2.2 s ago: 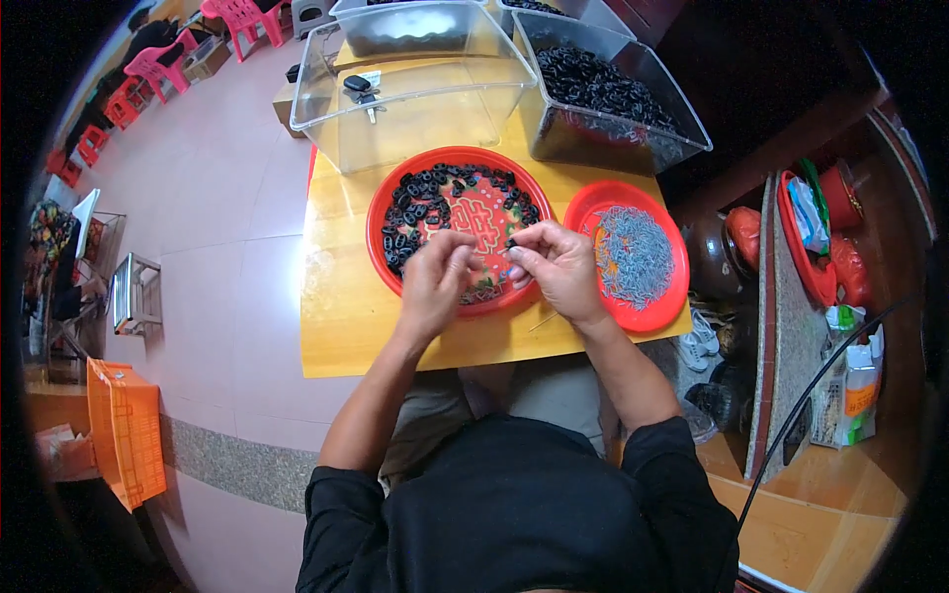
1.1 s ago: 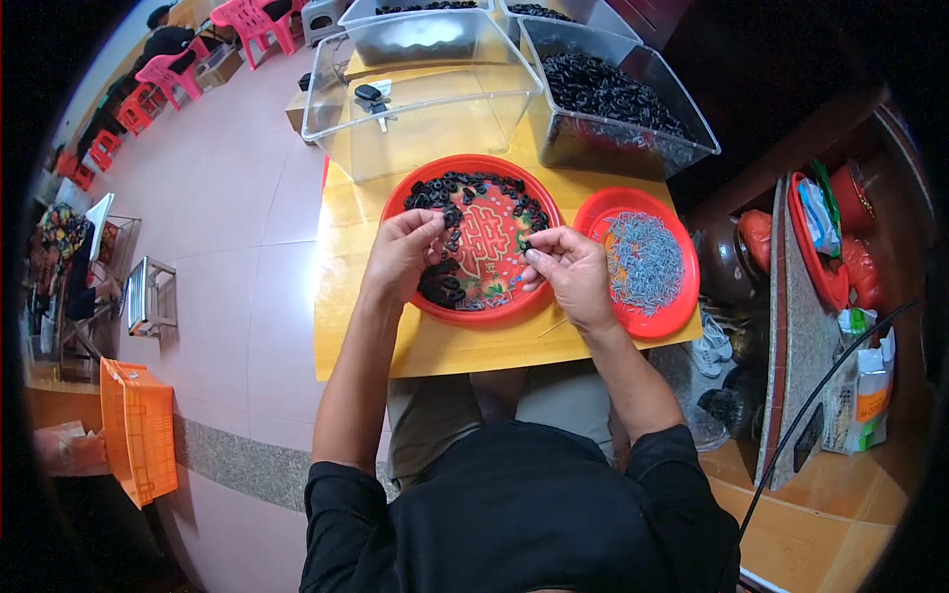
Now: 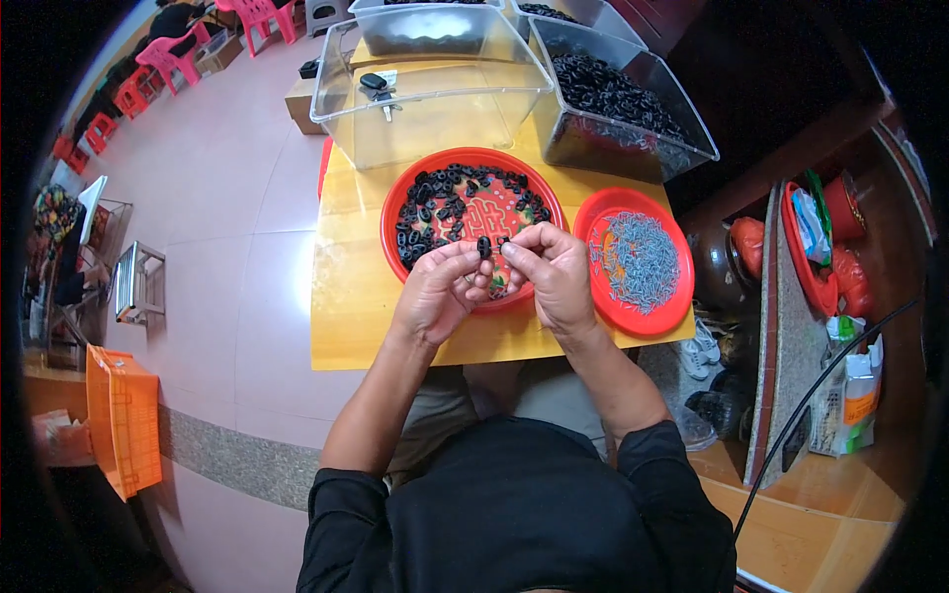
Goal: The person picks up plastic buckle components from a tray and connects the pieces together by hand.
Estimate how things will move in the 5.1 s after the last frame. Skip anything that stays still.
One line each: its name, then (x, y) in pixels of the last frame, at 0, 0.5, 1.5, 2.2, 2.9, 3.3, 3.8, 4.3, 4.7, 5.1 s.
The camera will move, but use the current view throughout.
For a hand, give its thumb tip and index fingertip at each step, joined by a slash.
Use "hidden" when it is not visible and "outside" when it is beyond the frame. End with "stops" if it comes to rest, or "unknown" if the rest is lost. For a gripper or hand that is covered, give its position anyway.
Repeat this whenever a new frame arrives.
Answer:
small black buckle insert: (506, 240) (506, 241) (501, 291) hidden hidden hidden hidden hidden hidden hidden
black oval buckle shell: (483, 248) (486, 247) (496, 291) hidden hidden hidden hidden hidden hidden hidden
left hand: (472, 250)/(482, 250) (476, 251)/(480, 248) (488, 285)/(486, 294) (437, 267)/(440, 276) (382, 263)/(383, 270) (397, 264)/(393, 268) (494, 273)/(496, 271) (489, 263)/(488, 255) (478, 247)/(480, 243) (484, 245)/(488, 253)
right hand: (507, 246)/(510, 247) (508, 246)/(513, 249) (499, 305)/(488, 280) (592, 169)/(585, 147) (468, 227)/(467, 223) (476, 220)/(482, 222) (488, 232)/(494, 225) (493, 223)/(501, 215) (506, 242)/(497, 231) (505, 253)/(501, 248)

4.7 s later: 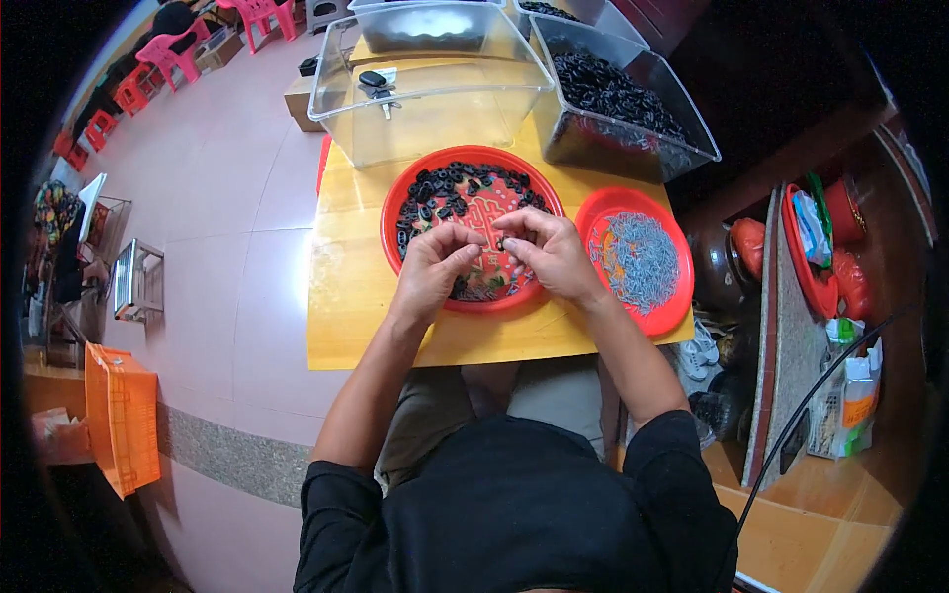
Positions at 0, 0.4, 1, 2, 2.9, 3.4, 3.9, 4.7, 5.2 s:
small black buckle insert: (501, 243) (496, 251) (492, 249) (526, 244) (530, 242) (505, 247) (505, 250) (513, 253) (505, 261)
black oval buckle shell: hidden hidden hidden hidden (475, 235) (489, 245) (495, 251) (494, 255) (498, 260)
left hand: (476, 246)/(478, 242) (482, 244)/(486, 252) (489, 249)/(488, 260) (451, 244)/(447, 245) (465, 242)/(477, 229) (478, 252)/(487, 236) (480, 254)/(486, 236) (485, 260)/(485, 244) (486, 262)/(489, 247)
right hand: (505, 242)/(495, 231) (503, 253)/(500, 247) (502, 249)/(497, 247) (531, 251)/(526, 241) (536, 250)/(530, 238) (509, 251)/(503, 240) (513, 248)/(505, 238) (516, 255)/(512, 248) (507, 266)/(501, 246)

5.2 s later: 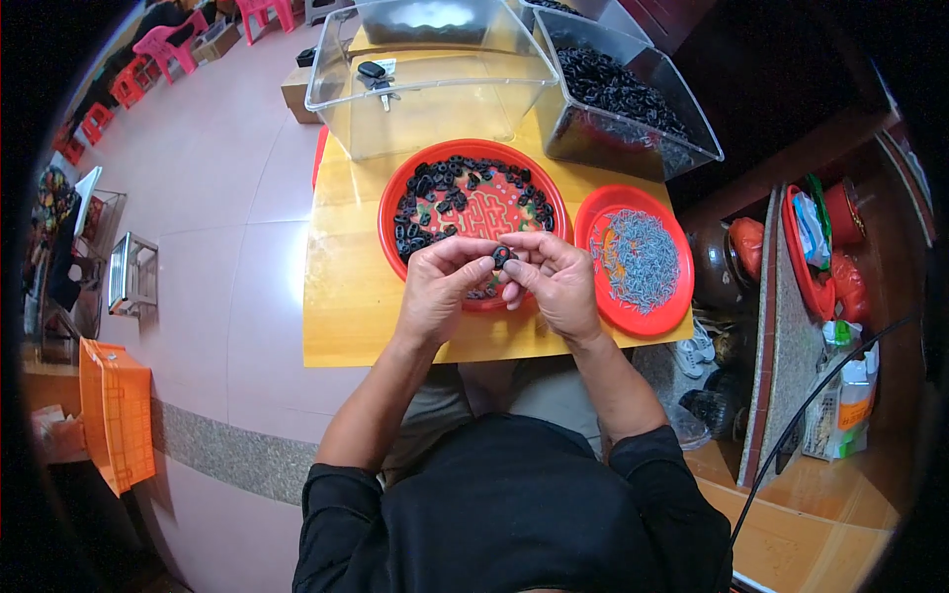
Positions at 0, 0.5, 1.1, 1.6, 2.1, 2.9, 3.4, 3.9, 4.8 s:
small black buckle insert: (507, 258) (510, 279) hidden hidden hidden hidden hidden hidden hidden
black oval buckle shell: (500, 256) (505, 279) (568, 180) (593, 101) hidden hidden hidden hidden hidden
small black buckle insert: hidden hidden hidden hidden hidden (544, 228) (534, 223) (552, 223) (524, 242)
left hand: (488, 259)/(490, 243) (496, 275)/(482, 251) (456, 246)/(451, 228) (413, 237)/(411, 230) (407, 241)/(406, 237) (504, 268)/(499, 262) (472, 240)/(470, 236) (526, 248)/(520, 243) (511, 237)/(514, 240)
right hand: (508, 263)/(503, 242) (508, 289)/(505, 270) (572, 188)/(571, 172) (602, 110)/(599, 98) (459, 224)/(462, 220) (552, 228)/(545, 229) (539, 223)/(534, 218) (552, 230)/(552, 218) (531, 244)/(525, 234)

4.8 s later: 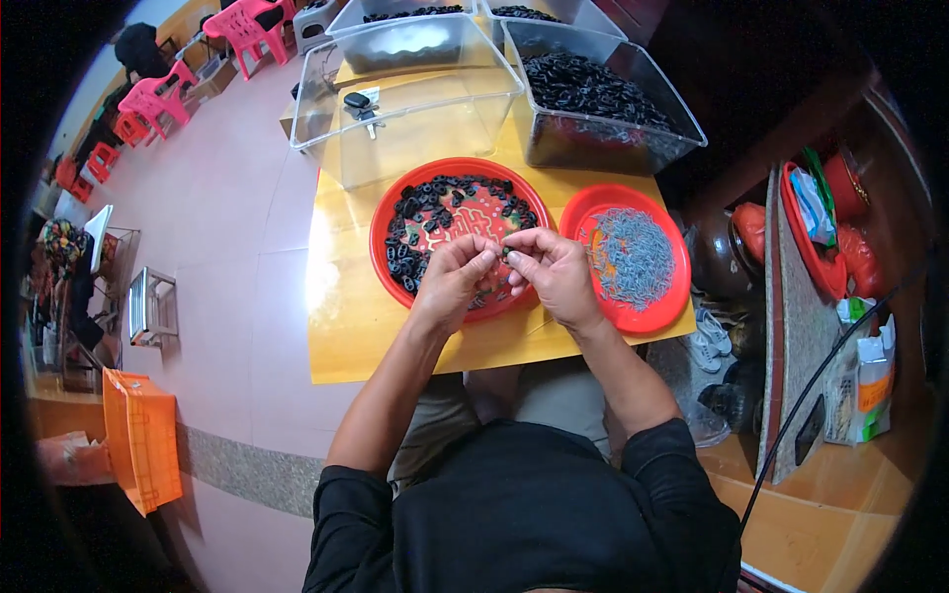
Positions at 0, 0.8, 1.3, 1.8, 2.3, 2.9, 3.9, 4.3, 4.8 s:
small black buckle insert: (506, 252) (506, 263) (522, 263) (520, 268) (509, 259) (495, 257) (490, 266) stops
black oval buckle shell: hidden hidden hidden hidden (462, 260) (464, 257) (480, 269) stops
left hand: (493, 248)/(497, 251) (487, 262)/(488, 262) (396, 232)/(393, 233) (409, 262)/(405, 251) (462, 263)/(467, 247) (454, 254)/(470, 253) (469, 269)/(482, 251) (470, 277)/(476, 255) (475, 282)/(476, 256)
right hand: (512, 252)/(506, 244) (511, 267)/(506, 262) (527, 267)/(523, 260) (524, 272)/(520, 265) (512, 263)/(509, 255) (499, 264)/(493, 252) (499, 268)/(491, 256) stops

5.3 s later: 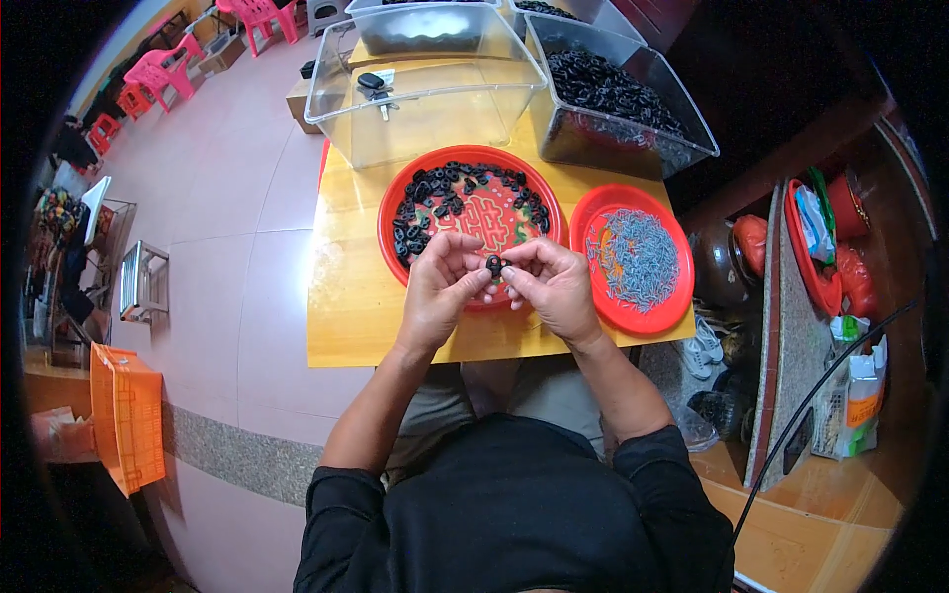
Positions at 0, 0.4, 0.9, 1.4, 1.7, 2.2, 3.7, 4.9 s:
small black buckle insert: (501, 265) (500, 274) (500, 296) hidden hidden hidden hidden hidden
black oval buckle shell: (494, 265) (492, 275) (496, 298) (496, 298) (588, 184) hidden hidden hidden
left hand: (486, 269)/(477, 246) (483, 272)/(469, 249) (491, 295)/(478, 265) (489, 299)/(485, 273) (463, 269)/(456, 254) (371, 287)/(364, 283) (366, 279)/(362, 279) (371, 281)/(370, 280)
right hand: (506, 269)/(503, 259) (502, 282)/(494, 262) (503, 305)/(490, 290) (499, 304)/(492, 295) (586, 194)/(581, 174) (655, 105)/(654, 88) (529, 250)/(527, 250) (569, 238)/(565, 237)

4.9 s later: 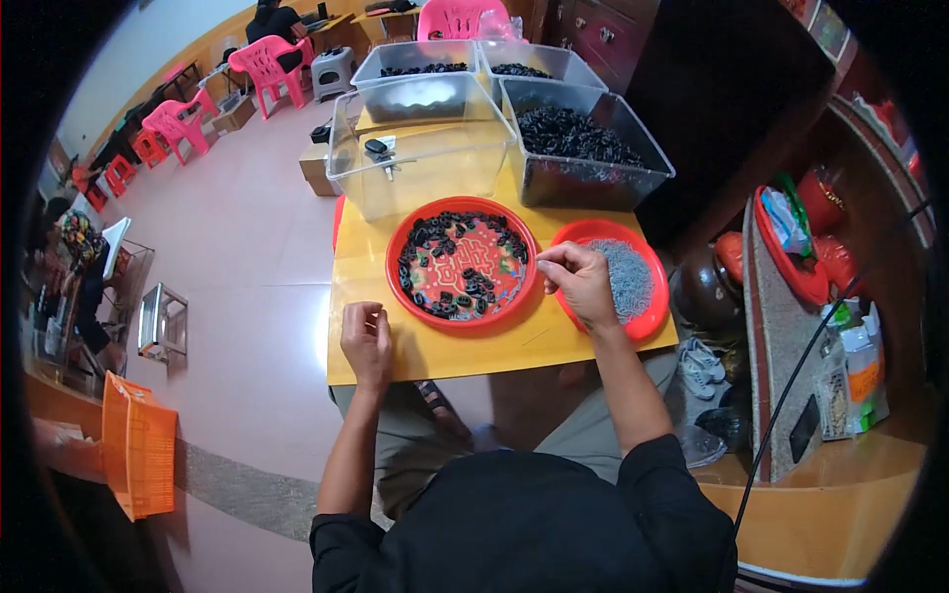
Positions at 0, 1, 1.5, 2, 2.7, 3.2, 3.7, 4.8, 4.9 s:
small black buckle insert: (538, 261) (529, 253) (524, 252) (530, 266) (515, 270) (512, 269) (512, 272) (501, 284) (502, 284)
left hand: (382, 311)/(381, 309) (487, 299)/(483, 293) (484, 306)/(481, 301) (486, 296)/(481, 289) (493, 267)/(494, 278) (506, 271)/(501, 279) (505, 274)/(501, 282) (490, 286)/(495, 289) (490, 286)/(494, 292)
right hand: (541, 261)/(537, 261) (538, 260)/(537, 251) (537, 261)/(534, 252) (536, 268)/(537, 263) (517, 275)/(514, 268) (520, 273)/(514, 268) (520, 276)/(514, 269) (509, 284)/(503, 278) (510, 284)/(505, 277)

